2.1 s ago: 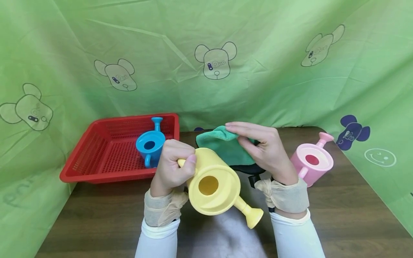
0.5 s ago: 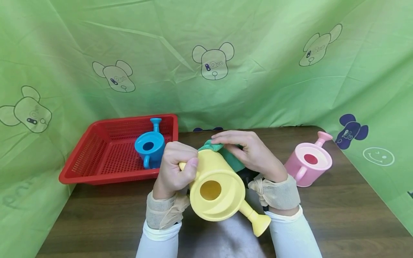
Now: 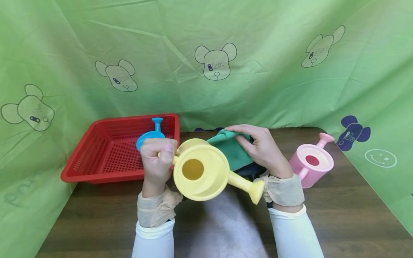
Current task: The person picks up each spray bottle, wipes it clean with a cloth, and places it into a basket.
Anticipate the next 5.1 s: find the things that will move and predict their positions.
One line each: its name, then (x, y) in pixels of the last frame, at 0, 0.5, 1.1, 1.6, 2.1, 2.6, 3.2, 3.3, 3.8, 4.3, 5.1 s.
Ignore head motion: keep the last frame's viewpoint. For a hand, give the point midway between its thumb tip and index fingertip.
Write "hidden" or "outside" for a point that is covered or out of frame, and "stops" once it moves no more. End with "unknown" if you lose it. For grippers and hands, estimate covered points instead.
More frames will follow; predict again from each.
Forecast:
yellow watering can: (201, 170) (171, 146) (150, 138) (143, 137) (139, 137) (125, 130) (103, 128) (104, 128) (117, 141) (121, 146) (124, 152)
green cloth with black trim: (234, 150) (229, 149) (228, 154) (219, 158) (218, 160) (217, 152) stops
left hand: (172, 156) (141, 145) (115, 147) (109, 147) (107, 146) (92, 142) (80, 135) (85, 133) (107, 140) (117, 153) (118, 163)
right hand: (235, 132) (248, 120) (238, 137) (225, 160) (228, 157) (227, 154) (229, 151) stops

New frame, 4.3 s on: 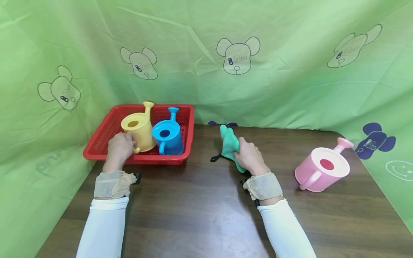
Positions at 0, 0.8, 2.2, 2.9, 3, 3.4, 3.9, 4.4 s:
green cloth with black trim: (230, 146) (230, 146) (246, 130) (276, 113) (279, 112) (290, 110) (300, 110) (307, 109)
pink watering can: (322, 169) (322, 169) (322, 169) (322, 169) (322, 169) (322, 169) (322, 169) (345, 162)
left hand: (135, 138) (135, 148) (220, 130) (266, 161) (273, 160) (302, 170) (309, 185) (313, 179)
right hand: (241, 146) (241, 147) (255, 133) (284, 119) (288, 118) (296, 117) (303, 115) (308, 114)

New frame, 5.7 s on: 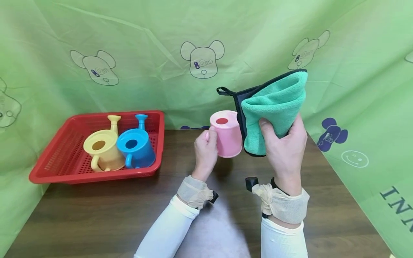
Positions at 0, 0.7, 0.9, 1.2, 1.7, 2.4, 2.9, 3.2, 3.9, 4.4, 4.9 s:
green cloth with black trim: (271, 108) (258, 109) (248, 110) (234, 118) (209, 120) (192, 123) (191, 126) (191, 126) (189, 127) (188, 129) (188, 135)
pink watering can: (226, 133) (184, 116) (177, 115) (174, 115) (177, 117) (174, 123) (172, 125) (174, 124) (171, 124) (169, 122) (167, 117)
left hand: (217, 137) (177, 125) (169, 124) (167, 123) (173, 122) (182, 122) (183, 125) (183, 123) (182, 123) (179, 122) (171, 122)
right hand: (274, 112) (268, 110) (260, 110) (246, 112) (223, 117) (204, 128) (200, 130) (199, 130) (196, 133) (192, 134) (187, 140)

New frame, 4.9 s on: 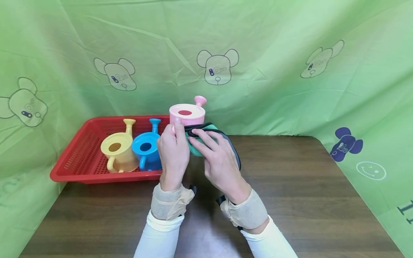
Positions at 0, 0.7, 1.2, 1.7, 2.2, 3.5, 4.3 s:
green cloth with black trim: (202, 139) (199, 144) (209, 140) (216, 145) (218, 141) (225, 129) (235, 126)
pink watering can: (187, 121) (178, 118) (167, 115) (171, 116) (173, 117) (191, 118) (193, 119)
left hand: (186, 126) (175, 125) (160, 124) (162, 124) (164, 125) (186, 129) (189, 129)
right hand: (201, 144) (198, 150) (219, 137) (228, 135) (227, 133) (227, 128) (240, 126)

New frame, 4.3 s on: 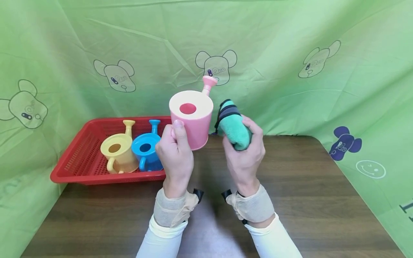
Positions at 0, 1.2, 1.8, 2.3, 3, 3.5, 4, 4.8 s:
green cloth with black trim: (233, 125) (229, 128) (221, 131) (215, 134) (223, 132) (228, 133) (222, 135) (216, 137)
pink watering can: (192, 119) (200, 122) (191, 119) (183, 116) (184, 122) (196, 124) (191, 123) (182, 121)
left hand: (187, 129) (197, 134) (187, 132) (179, 131) (170, 132) (180, 137) (174, 136) (163, 135)
right hand: (238, 126) (230, 130) (220, 134) (214, 136) (226, 130) (230, 129) (223, 131) (217, 135)

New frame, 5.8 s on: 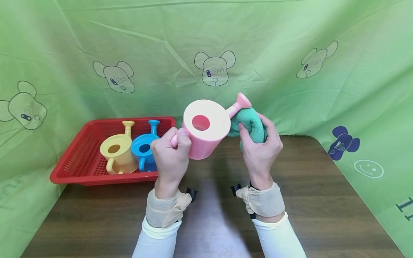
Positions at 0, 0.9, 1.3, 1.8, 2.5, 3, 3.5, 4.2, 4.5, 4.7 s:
green cloth with black trim: (248, 125) (245, 127) (235, 131) (228, 135) (219, 133) (215, 135) (201, 144) (201, 146) (215, 137) (220, 134)
pink watering can: (205, 128) (208, 127) (202, 125) (198, 123) (174, 114) (171, 112) (164, 108) (166, 109) (170, 113) (175, 116)
left hand: (185, 141) (189, 143) (183, 141) (178, 140) (150, 132) (150, 133) (151, 137) (150, 137) (146, 137) (150, 138)
right hand: (252, 118) (244, 121) (234, 125) (226, 130) (222, 129) (216, 132) (202, 141) (202, 142) (214, 134) (222, 130)

